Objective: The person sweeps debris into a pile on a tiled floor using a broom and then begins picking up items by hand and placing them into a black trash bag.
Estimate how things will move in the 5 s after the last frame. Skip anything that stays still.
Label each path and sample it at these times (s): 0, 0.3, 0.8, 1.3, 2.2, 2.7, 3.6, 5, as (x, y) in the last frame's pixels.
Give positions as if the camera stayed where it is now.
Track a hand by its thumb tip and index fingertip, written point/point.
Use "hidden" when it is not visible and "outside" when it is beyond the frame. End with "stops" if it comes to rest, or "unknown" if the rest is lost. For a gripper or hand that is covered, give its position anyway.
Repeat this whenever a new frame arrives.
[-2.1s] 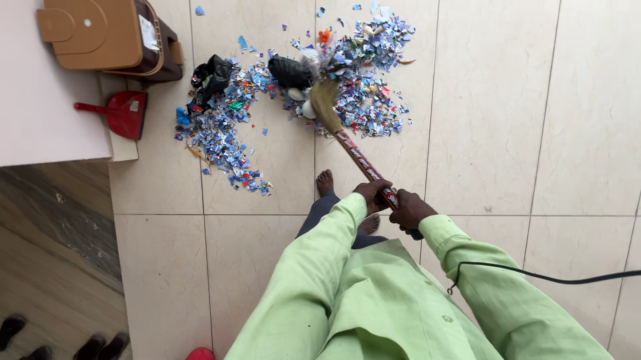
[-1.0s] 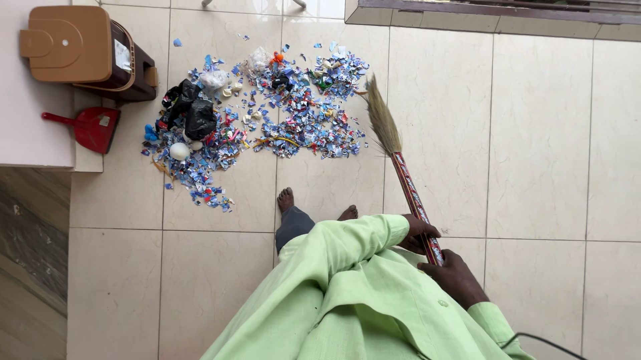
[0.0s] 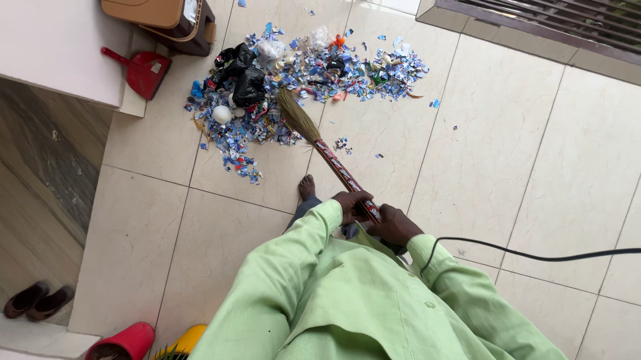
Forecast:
grass broom with red handle: (335, 163) (384, 183) (432, 221) (348, 194) (519, 223) (459, 146) (465, 87) (409, 44)
pile of paper scraps and plastic litter: (280, 92) (289, 97) (289, 97) (290, 99) (298, 87) (298, 87) (298, 65) (287, 56)
left hand: (369, 196)/(368, 199) (429, 235)/(426, 241) (459, 276)/(453, 284) (390, 230)/(389, 234) (525, 276)/(517, 278) (475, 188)/(470, 191) (518, 113)/(490, 123) (451, 64)/(449, 70)
right hand: (368, 229)/(379, 218) (428, 277)/(439, 265) (452, 308)/(462, 312) (400, 269)/(405, 265) (511, 305)/(512, 307) (464, 200)/(468, 203) (552, 155)/(551, 144) (457, 83)/(461, 80)

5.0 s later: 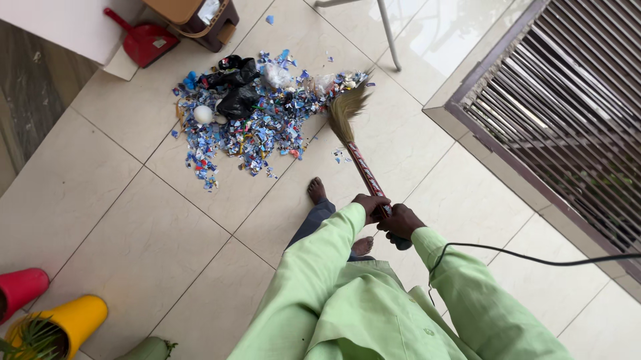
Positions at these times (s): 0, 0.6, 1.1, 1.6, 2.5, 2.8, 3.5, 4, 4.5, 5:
grass broom with red handle: (361, 163) (374, 161) (428, 166) (406, 184) (398, 159) (409, 126) (332, 122) (408, 194) (361, 246) (388, 229)
pile of paper scraps and plastic litter: (255, 112) (244, 111) (269, 129) (278, 140) (254, 115) (244, 107) (222, 108) (244, 120) stops
left hand: (390, 198)/(388, 201) (421, 201)/(419, 206) (464, 207)/(457, 212) (452, 217)/(447, 220) (416, 187)/(414, 192) (388, 176)/(389, 181) (353, 180)/(356, 183) (422, 223)/(414, 231) (403, 272)/(400, 277) (435, 268)/(434, 274)
right hand: (379, 225)/(386, 221) (422, 244)/(430, 235) (451, 237)/(456, 235) (460, 263)/(464, 256) (440, 237)/(447, 232) (430, 203)/(438, 200) (386, 194)/(392, 183) (441, 286)/(451, 278) (405, 314)/(412, 311) (447, 327)/(456, 321)

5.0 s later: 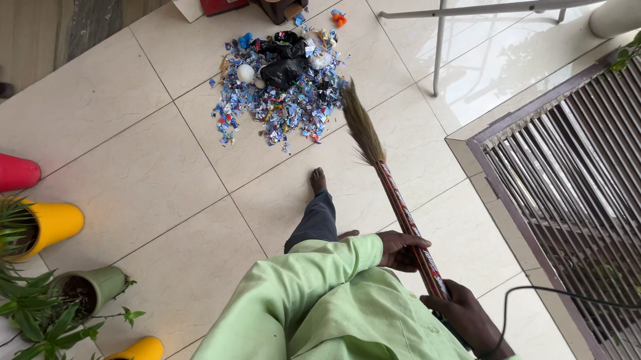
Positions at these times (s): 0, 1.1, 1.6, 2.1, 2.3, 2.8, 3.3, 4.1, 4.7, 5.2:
grass broom with red handle: (395, 196) (376, 86) (457, 67) outside outside outside outside outside outside outside
pile of paper scraps and plastic litter: (280, 85) (276, 63) (286, 75) (286, 75) (286, 75) (286, 75) outside (281, 75) stops
left hand: (429, 243)/(424, 250) (408, 115)/(407, 126) (506, 92)/(507, 107) (494, 51)/(495, 59) (474, 30)/(477, 38) (426, 14)/(428, 21) (429, 28)/(429, 35) (433, 30)/(434, 35) (393, 81)/(395, 83) (393, 73)/(394, 74)
right hand: (424, 299)/(433, 301) (418, 157)/(423, 163) (534, 148)/(529, 146) (522, 66)/(525, 69) (495, 22)/(502, 25) outside (492, 12)/(493, 6) outside outside (476, 17)/(473, 5)

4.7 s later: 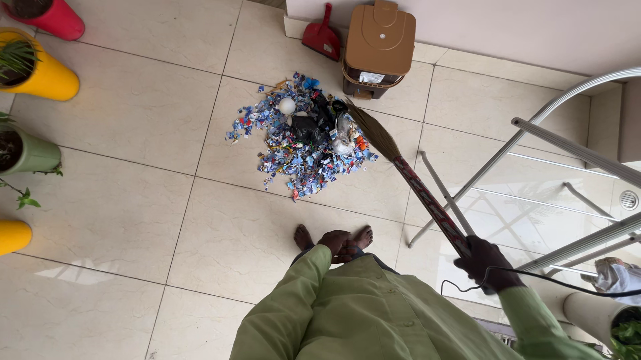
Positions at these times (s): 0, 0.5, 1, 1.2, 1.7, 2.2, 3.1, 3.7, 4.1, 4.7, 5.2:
grass broom with red handle: (419, 188) (403, 174) (419, 191) (405, 174) (429, 199) (397, 190) (362, 210) (346, 182) (375, 209) (368, 239) (370, 178)
pile of paper scraps and plastic litter: (302, 135) (302, 135) (302, 135) (302, 135) (302, 135) (299, 139) (294, 137) (281, 135) (275, 139) (275, 139) (296, 130)
left hand: (347, 233)/(350, 234) (351, 229)/(354, 229) (344, 235)/(346, 236) (346, 233)/(347, 233) (328, 241)/(330, 241) (344, 235)/(345, 236) (330, 237)/(332, 238) (313, 241)/(316, 243) (334, 228)/(337, 230) (387, 246)/(390, 258) (372, 231)/(374, 234)
right hand: (454, 261)/(462, 249) (433, 252)/(440, 240) (459, 285)/(468, 270) (428, 243)/(437, 229) (472, 291)/(480, 276) (439, 273)/(444, 258) (389, 270)/(398, 268) (364, 222)/(377, 224) (416, 280)/(423, 273) (450, 281)/(448, 267) (419, 208)/(421, 200)

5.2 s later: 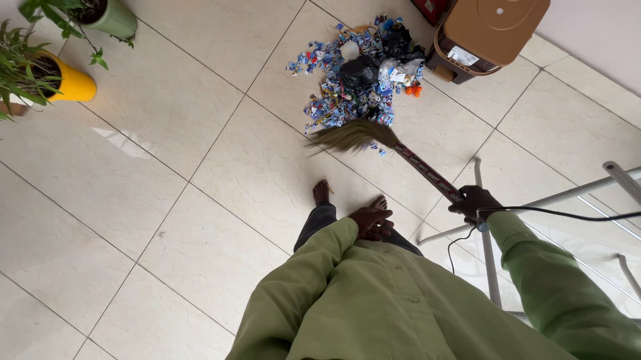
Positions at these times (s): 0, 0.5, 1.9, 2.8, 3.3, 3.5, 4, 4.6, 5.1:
grass broom with red handle: (413, 160) (434, 122) (409, 219) (392, 174) (405, 147) (427, 155) (406, 131) (302, 109) (364, 105)
pile of paper scraps and plastic litter: (359, 80) (370, 72) (357, 79) (357, 79) (358, 65) (353, 62) (353, 62) (352, 54) (366, 40)
left hand: (391, 211)/(391, 215) (387, 217)/(389, 219) (396, 227)/(400, 233) (395, 212)/(383, 203) (367, 210)/(370, 215) (362, 195)/(367, 204) (342, 149)/(346, 156) (342, 138)/(342, 144) (392, 151)/(389, 159)
right hand: (449, 209)/(455, 203) (474, 169)/(480, 170) (497, 246)/(492, 234) (468, 211)/(468, 211) (455, 203)/(455, 197) (492, 220)/(497, 207) (471, 204)/(484, 189) (320, 153)/(321, 157) (382, 165)/(380, 168)

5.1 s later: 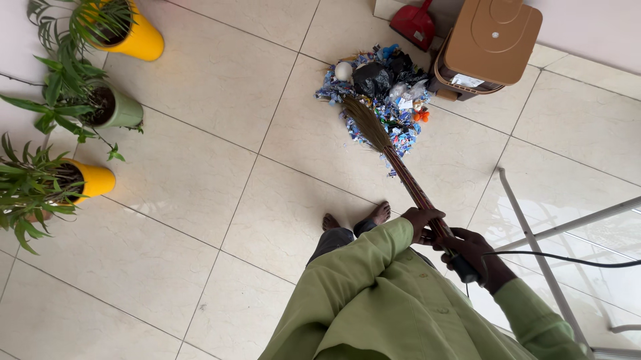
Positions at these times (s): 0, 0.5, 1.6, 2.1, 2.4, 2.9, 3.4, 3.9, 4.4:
grass broom with red handle: (403, 173) (439, 195) (459, 256) (363, 196) (359, 166) (371, 180) (384, 215) (353, 176) (368, 181)
pile of paper scraps and plastic litter: (379, 96) (385, 93) (391, 84) (374, 75) (367, 77) (340, 62) (343, 64) (348, 68) (324, 55)
left hand: (442, 213)/(439, 220) (472, 225)/(471, 233) (475, 319)/(469, 328) (370, 236)/(360, 238) (362, 198)/(358, 201) (384, 208)/(380, 220) (388, 261)/(382, 268) (362, 212)/(356, 215) (372, 222)/(368, 238)
right hand: (442, 238)/(437, 236) (501, 285)/(503, 274) outside (345, 241)/(346, 245) (336, 206)/(340, 209) (359, 252)/(359, 256) (356, 307)/(364, 303) (336, 227)/(336, 231) (349, 282)/(357, 277)

